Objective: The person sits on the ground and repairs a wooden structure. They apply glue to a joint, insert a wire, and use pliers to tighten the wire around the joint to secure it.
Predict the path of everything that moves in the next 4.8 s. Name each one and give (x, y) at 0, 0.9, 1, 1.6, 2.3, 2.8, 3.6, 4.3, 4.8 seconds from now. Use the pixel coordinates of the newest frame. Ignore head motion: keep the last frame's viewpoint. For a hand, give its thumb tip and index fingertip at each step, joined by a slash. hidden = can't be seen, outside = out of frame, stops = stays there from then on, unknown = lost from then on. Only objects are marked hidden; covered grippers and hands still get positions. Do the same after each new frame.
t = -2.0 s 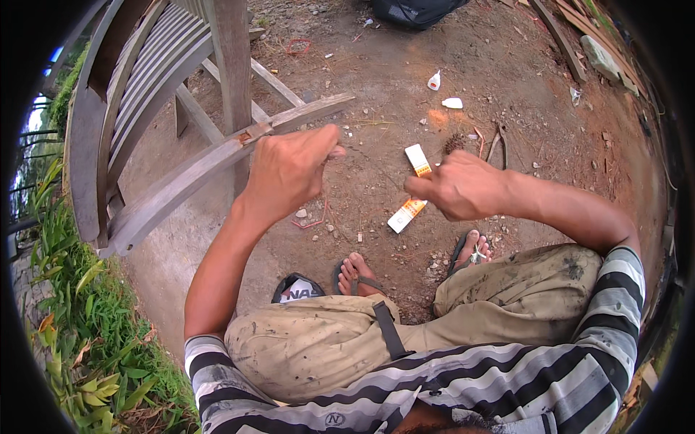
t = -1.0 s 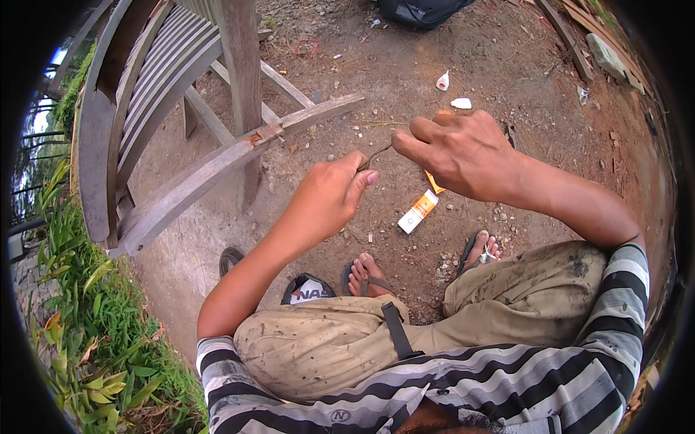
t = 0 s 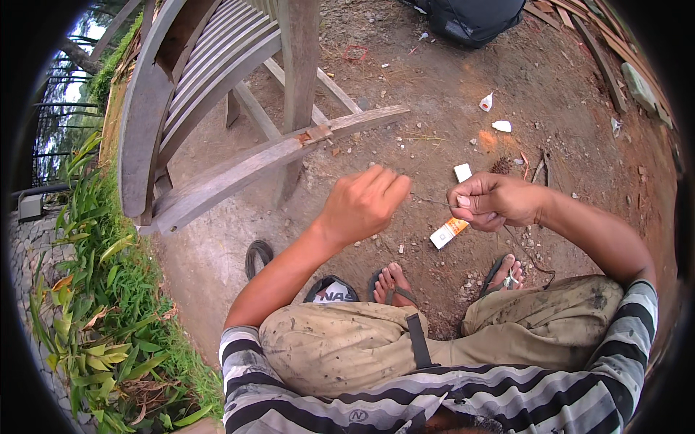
thin dark wire piece: (429, 201) (413, 202) (415, 203) (432, 165) (435, 184) (428, 196) (421, 189) (401, 134) (396, 138)
left hand: (395, 193)/(392, 190) (390, 185)/(386, 192) (387, 185)/(384, 190) (417, 181)/(406, 197) (386, 216)/(398, 212) (421, 206)/(414, 218) (408, 201)/(406, 196) (317, 162)/(303, 150) (321, 153)/(313, 140)
right hand: (454, 198)/(471, 220) (474, 213)/(468, 205) (472, 228)/(465, 220) (476, 154)/(468, 144) (472, 162)/(475, 156) (453, 192)/(464, 200) (464, 200)/(453, 193) (483, 137)/(470, 131) (475, 144)/(463, 139)

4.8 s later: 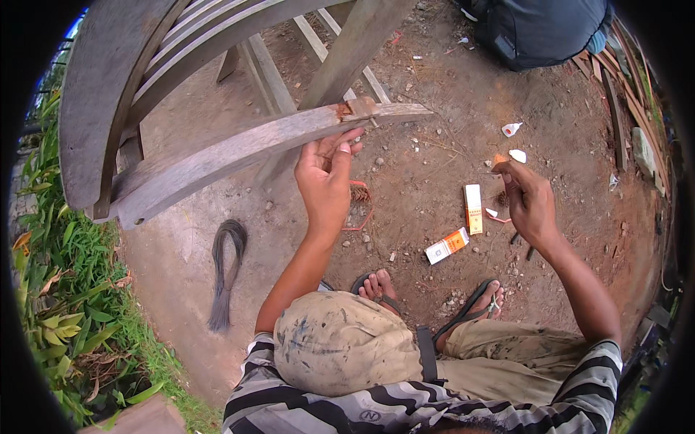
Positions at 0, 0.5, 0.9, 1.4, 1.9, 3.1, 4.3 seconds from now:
thin dark wire piece: (429, 143) (451, 44) (435, 44) (427, 42) (423, 67) (368, 141) (394, 158)
left hand: (348, 140)/(339, 122) (362, 108)/(331, 73) (384, 113)/(344, 65) (385, 110)/(361, 68) (375, 105)/(355, 82) (374, 112)/(360, 93) (364, 110)/(347, 87)
right hand: (510, 177)/(501, 168) (598, 71)/(566, 43) outside outside (489, 36)/(520, 64) (372, 151)/(367, 125) (380, 90)/(372, 70)

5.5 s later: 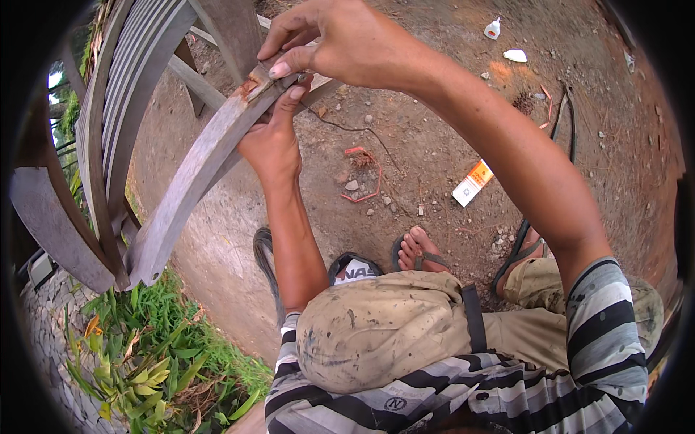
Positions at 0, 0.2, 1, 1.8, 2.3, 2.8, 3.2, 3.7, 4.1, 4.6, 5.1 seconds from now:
thin dark wire piece: (347, 128) (348, 123) (367, 132) (337, 142) (341, 134) (332, 143) (324, 152) (318, 147) (317, 148) (326, 143) (332, 148)
left hand: (300, 85)/(268, 69) (296, 85)/(265, 70) (295, 79)/(258, 63) (297, 81)/(257, 67) (301, 81)/(256, 63) (294, 85)/(252, 73) (294, 88)/(256, 78) (306, 85)/(276, 78) (303, 87)/(281, 82) (297, 89)/(261, 80) (267, 90)/(255, 83)
right hand: (276, 67)/(267, 56) (274, 67)/(265, 57) (283, 56)/(265, 49) (283, 67)/(265, 62) (279, 78)/(261, 64) (279, 73)/(269, 52) (285, 75)/(271, 59) (298, 71)/(276, 59) (294, 74)/(272, 62) (332, 54)/(317, 31) (397, 166)/(395, 150)

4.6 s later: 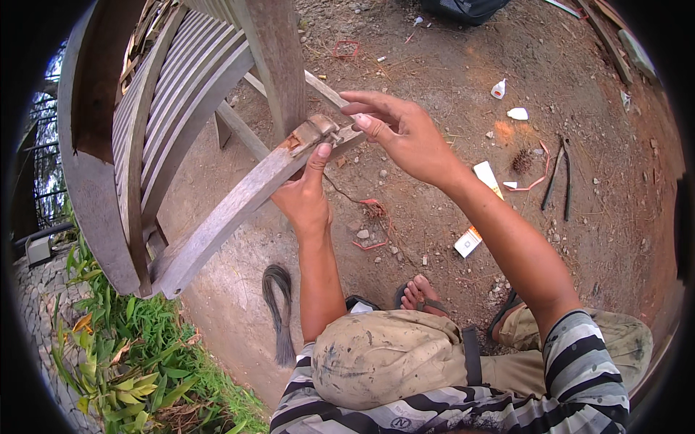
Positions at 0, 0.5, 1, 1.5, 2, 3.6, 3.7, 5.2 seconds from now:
thin dark wire piece: (345, 195) (365, 200) (379, 180) (392, 171) (393, 167) (275, 116) (268, 114) (415, 177)
long-handled metal pliers: (560, 174) (560, 174) (560, 174) (562, 184) (561, 182) (288, 77) (293, 71) (317, 128)
left hand: (325, 145)/(294, 132) (299, 142)/(288, 133) (265, 113)/(257, 100) (247, 109)/(247, 88) (234, 109)/(236, 90) (222, 112)/(246, 83) (215, 115)/(239, 87) (213, 115)/(219, 95)
right hand: (358, 118)/(346, 94) (404, 219)/(403, 204) (543, 173)/(559, 165) (555, 176)/(567, 164) (522, 124)/(529, 103) (252, 140)/(257, 128) (253, 137)/(256, 129) (344, 163)/(295, 108)

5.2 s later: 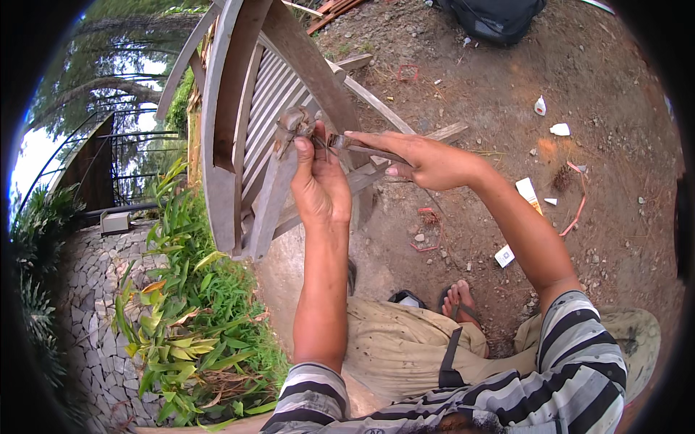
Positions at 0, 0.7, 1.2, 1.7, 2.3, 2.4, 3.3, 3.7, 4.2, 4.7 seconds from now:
thin dark wire piece: (418, 187) (408, 248) (311, 136) (301, 139) (288, 140) stops
long-handled metal pliers: (367, 150) (357, 153) (351, 164) (348, 159) (365, 166) (370, 167) (378, 169) (376, 157) (385, 180) (386, 174)
left hand: (296, 140)/(300, 125) (297, 138)/(303, 122) (298, 136)/(307, 120) (327, 143)/(332, 118) (361, 119)/(356, 147) (361, 119)/(357, 147) (374, 118)/(364, 152) (379, 122)/(379, 151) (390, 139)/(378, 164) (307, 144)/(294, 141)
right hand: (392, 175)/(355, 133) (390, 183)/(360, 121) (375, 176)/(362, 136) (367, 162)/(366, 144) (390, 204)/(380, 152) (389, 203)/(379, 157) (391, 200)/(387, 171) (389, 184)/(394, 175) (397, 215)/(390, 201) (397, 221)/(399, 224)

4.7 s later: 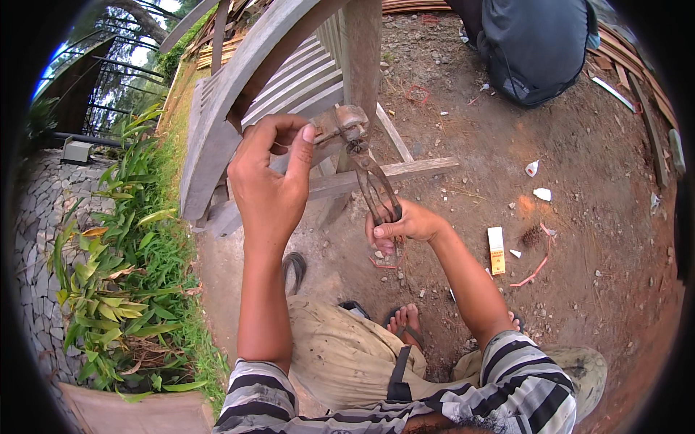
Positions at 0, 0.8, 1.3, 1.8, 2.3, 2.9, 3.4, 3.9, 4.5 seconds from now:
long-handled metal pliers: (375, 187) (379, 201) (395, 210) (437, 107) (374, 138) (400, 124) (379, 125) (388, 149) (374, 134)
left hand: (325, 135)/(308, 126) (353, 145)/(341, 126) (343, 129)/(327, 110) (328, 122)/(311, 103) (332, 119)/(313, 103) (349, 152)/(323, 119) (360, 185)/(343, 160) (360, 186)/(333, 139) (361, 181)/(327, 123)
right hand: (375, 236)/(373, 238) (386, 214)/(368, 185) (411, 222)/(394, 192) (416, 139)/(424, 116) (390, 171)/(396, 133) (405, 161)/(414, 125) (441, 111)/(386, 96) (429, 115)/(379, 117) (432, 106)/(375, 108)

